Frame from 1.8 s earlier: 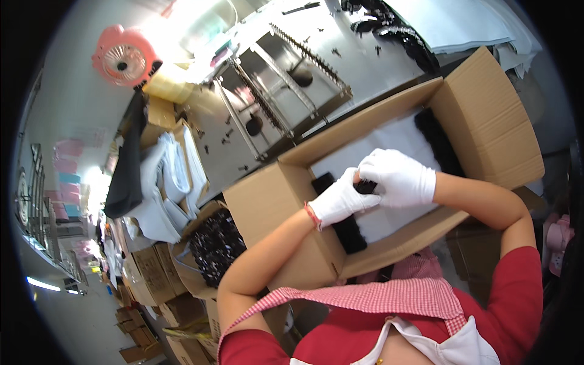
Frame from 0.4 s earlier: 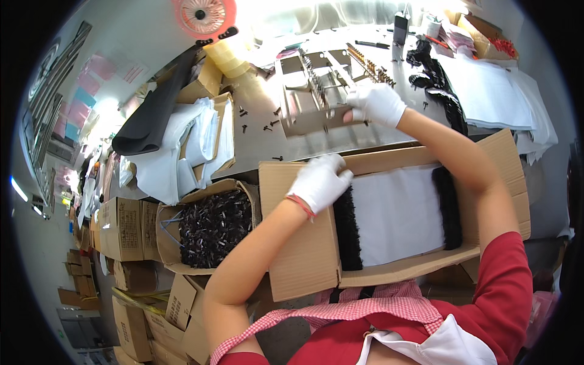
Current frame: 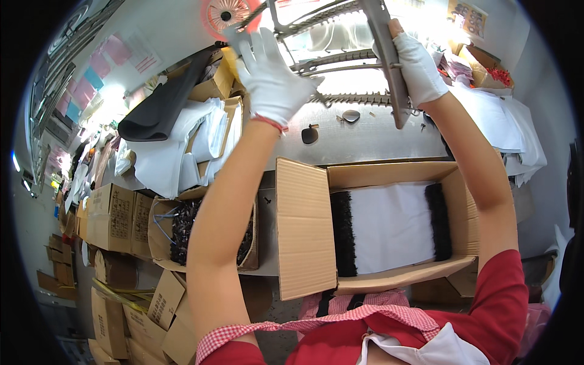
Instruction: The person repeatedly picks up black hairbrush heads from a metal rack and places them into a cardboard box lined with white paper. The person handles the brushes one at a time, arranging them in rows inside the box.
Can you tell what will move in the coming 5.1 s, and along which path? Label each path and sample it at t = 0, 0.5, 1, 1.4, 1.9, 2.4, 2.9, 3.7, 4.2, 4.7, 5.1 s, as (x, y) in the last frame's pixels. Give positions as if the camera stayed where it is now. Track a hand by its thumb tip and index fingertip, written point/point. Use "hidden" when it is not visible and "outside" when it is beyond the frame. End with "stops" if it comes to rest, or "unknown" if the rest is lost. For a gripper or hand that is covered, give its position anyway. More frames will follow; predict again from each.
empty metal rack: (338, 55) (203, 129) (172, 200) (206, 126) (227, 123) (250, 124) (245, 129) (175, 192) (351, 128) (489, 305) outside
thin metal rods: hidden hidden (324, 129) (321, 132) (314, 139) (325, 128) (451, 124) (512, 131) (505, 177) hidden hidden
cardboard box lined with white paper: (388, 226) (388, 226) (388, 226) (388, 226) (388, 226) (388, 226) (388, 226) (388, 226) (388, 226) (388, 226) (415, 220)
left hand: (317, 73)/(267, 24) (202, 139)/(180, 93) (168, 201)/(155, 167) (186, 140)/(139, 119) (234, 143)/(192, 129) (254, 145)/(214, 125) (236, 161)/(198, 129) (164, 217)/(151, 176) (320, 147)/(328, 78) (473, 292)/(505, 307) (402, 271)/(435, 248)
right hand: (388, 24)/(374, 48) (307, 128)/(312, 136) (357, 51)/(351, 60) outside (185, 80)/(195, 74) (204, 78)/(214, 75) (210, 68)/(218, 64) (552, 140)/(546, 141) (516, 169)/(521, 168) (461, 318)/(498, 302) outside

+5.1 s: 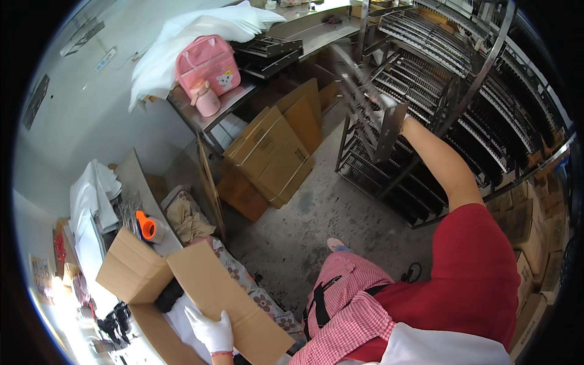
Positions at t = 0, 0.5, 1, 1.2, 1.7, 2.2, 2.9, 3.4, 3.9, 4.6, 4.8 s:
empty metal rack: (370, 105) (386, 102) (404, 94) (392, 99) hidden hidden hidden hidden hidden hidden hidden
metal rack with rows of black pieces: hidden hidden hidden hidden (343, 168) (87, 324) outside outside outside outside outside
cardboard box lined with white paper: (190, 315) (174, 306) (172, 306) (180, 324) (201, 333) (210, 333) stops
left hand: (222, 315)/(185, 305) (221, 316)/(200, 315) (219, 317)/(203, 317) (218, 324)/(197, 324) (221, 310)/(200, 306) unknown
right hand: (372, 101)/(362, 103) (413, 106)/(398, 83) (393, 104)/(400, 98) (395, 104)/(400, 97) (352, 146)/(353, 148) (110, 307)/(103, 321) unknown

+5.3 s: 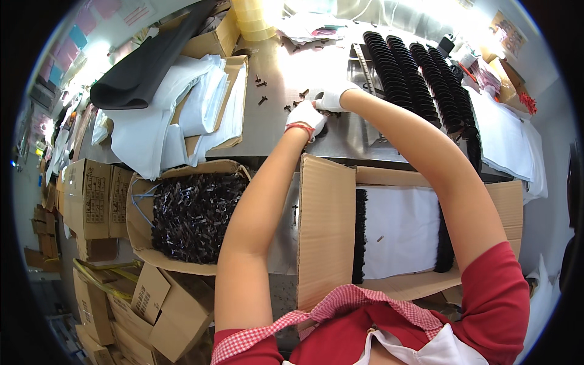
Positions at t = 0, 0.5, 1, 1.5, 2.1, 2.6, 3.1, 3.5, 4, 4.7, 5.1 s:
metal rack with rows of black pieces: (408, 89) (408, 89) (408, 89) (408, 89) (408, 89) (408, 89) (408, 89) (408, 89) (423, 99) (400, 92) (396, 89)
dark oval piece: (319, 130) (261, 132) (251, 139) (242, 175) (246, 272) (236, 268) (401, 196) (382, 192) hidden hidden hidden
dark oval piece: (327, 109) (306, 111) (275, 114) (257, 139) (238, 246) (211, 232) (379, 187) (358, 187) hidden hidden hidden
left hand: (333, 116)/(325, 112) (282, 134)/(272, 121) (292, 134)/(256, 107) (268, 146)/(268, 136) (225, 230)/(244, 239) (235, 235)/(230, 232) (383, 200)/(378, 178) (374, 207)/(371, 192) (441, 168)/(449, 147) (407, 159)/(410, 148) (429, 138)/(432, 141)
right hand: (317, 107)/(326, 101) (322, 101)/(326, 95) (263, 117)/(270, 118) (217, 135)/(243, 122) (206, 241)/(208, 226) (229, 237)/(216, 211) (395, 192)/(396, 187) (366, 192)/(364, 184) (467, 132)/(474, 117) (443, 134)/(443, 117) (432, 166)/(434, 143)

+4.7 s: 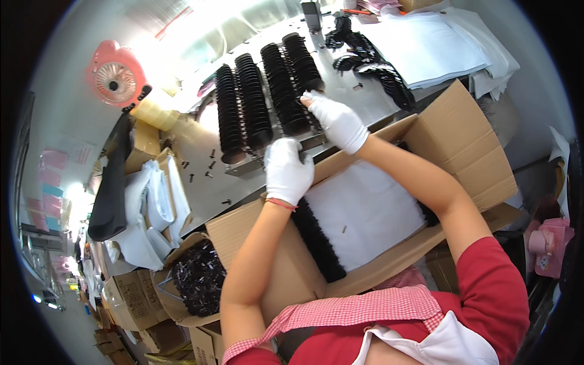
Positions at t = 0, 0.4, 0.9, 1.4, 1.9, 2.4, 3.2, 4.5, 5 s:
metal rack with rows of black pieces: (269, 102) (261, 113) stops
stack of black oval pieces: hidden (303, 162) (308, 147) (298, 141) (306, 144) (306, 145) (307, 147) (382, 202) (393, 198)
left hand: (306, 156)/(299, 146) (290, 136)/(299, 133) (312, 151)/(310, 139) (302, 134)/(301, 127) (318, 142)/(311, 138) (316, 148)/(312, 138) (318, 146)/(310, 138) (372, 184)/(379, 177) (394, 186)/(387, 177)
right hand: (321, 110)/(306, 97) (307, 158)/(301, 134) (309, 95)/(295, 74) (302, 76)/(290, 65) (301, 65)/(308, 45) (299, 64)/(283, 56) (290, 57)/(286, 44) (379, 212)/(382, 189) (397, 203)/(400, 188)

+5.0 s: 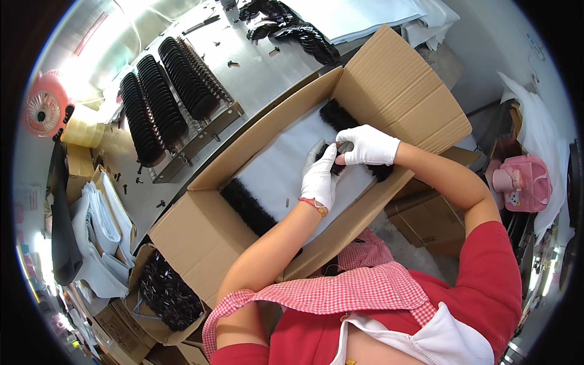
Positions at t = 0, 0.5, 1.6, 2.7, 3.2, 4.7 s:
stack of black oval pieces: (332, 159) (328, 136) (324, 112) (320, 106) (345, 151) (371, 185)
left hand: (330, 146)/(322, 139) (331, 127)/(326, 119) (329, 123)/(320, 107) (337, 122)/(314, 101) (343, 144)/(348, 142) (193, 161)/(173, 154)
right hand: (337, 163)/(337, 148) (334, 133)/(335, 124) (331, 100)/(331, 98) (332, 116)/(330, 108) (353, 153)/(358, 148) (163, 149)/(178, 111)

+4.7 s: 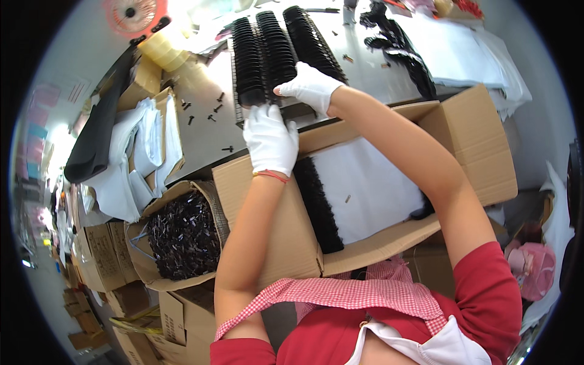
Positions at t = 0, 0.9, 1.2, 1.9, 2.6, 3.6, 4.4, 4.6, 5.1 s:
stack of black oval pieces: hidden (282, 67) (289, 101) hidden hidden (285, 92) (321, 101) (325, 102) (372, 132)
left hand: (288, 122)/(273, 106) (267, 98)/(265, 96) (302, 100)/(295, 101) (314, 108)/(319, 102) (323, 103)/(324, 98) (294, 77)/(289, 78) (321, 109)/(316, 106) (331, 105)/(321, 102) (356, 123)/(368, 116)
right hand: (272, 96)/(291, 72) (293, 75)/(272, 61) (285, 54)/(299, 32) (284, 56)/(263, 47) (287, 32)/(283, 26) (270, 43)/(276, 38) (258, 25)/(247, 21) (265, 9)/(261, 2) (368, 143)/(360, 116)

